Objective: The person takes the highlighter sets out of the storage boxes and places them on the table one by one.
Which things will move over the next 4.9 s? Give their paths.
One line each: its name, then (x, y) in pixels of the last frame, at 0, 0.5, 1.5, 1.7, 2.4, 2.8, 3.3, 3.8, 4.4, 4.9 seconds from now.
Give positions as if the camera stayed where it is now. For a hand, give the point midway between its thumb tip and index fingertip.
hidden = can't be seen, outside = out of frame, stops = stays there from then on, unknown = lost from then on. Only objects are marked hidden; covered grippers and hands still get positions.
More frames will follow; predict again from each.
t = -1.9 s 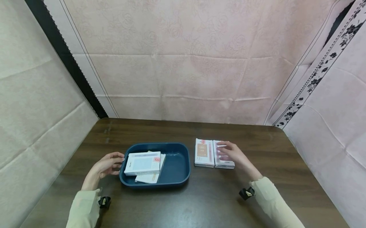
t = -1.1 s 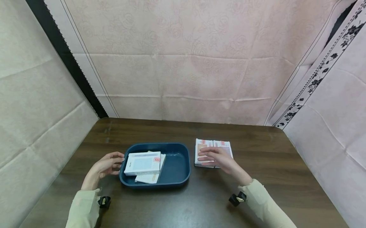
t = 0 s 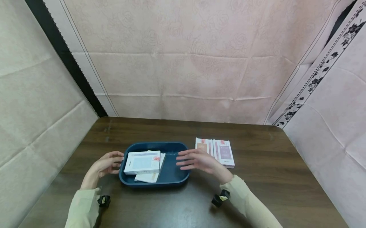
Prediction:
right hand: (180, 154) (173, 156) (165, 160) (164, 160) (162, 160) (160, 160) (161, 156) (157, 160) stops

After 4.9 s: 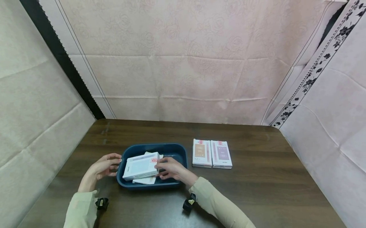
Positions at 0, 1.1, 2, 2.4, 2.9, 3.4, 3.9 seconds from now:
white highlighter box with light blue panel: (141, 166) (149, 165) (157, 159) (162, 161) (167, 157) (174, 154) (181, 153)
right hand: (155, 163) (161, 159) (172, 153) (177, 148) (184, 143) (191, 140) (197, 138)

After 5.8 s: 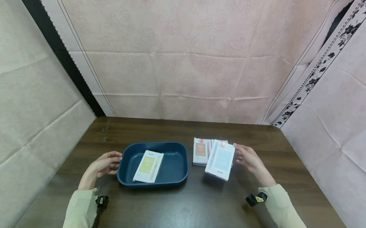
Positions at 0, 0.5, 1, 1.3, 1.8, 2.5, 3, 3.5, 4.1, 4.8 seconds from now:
white highlighter box with light blue panel: (220, 160) (229, 157) (236, 155) (240, 156) stops
right hand: (233, 145) (239, 145) (246, 143) (248, 143) (251, 142) (249, 143) (251, 143) (247, 145) (249, 146) (250, 149)

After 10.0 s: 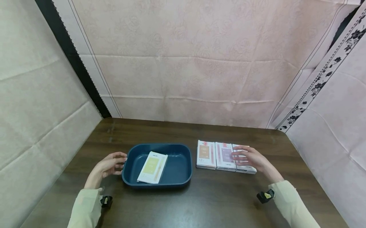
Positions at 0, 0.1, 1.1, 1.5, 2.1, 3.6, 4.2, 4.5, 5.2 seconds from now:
right hand: (235, 150) (233, 150) (214, 154) (207, 156) (195, 155) (170, 154) (167, 155) stops

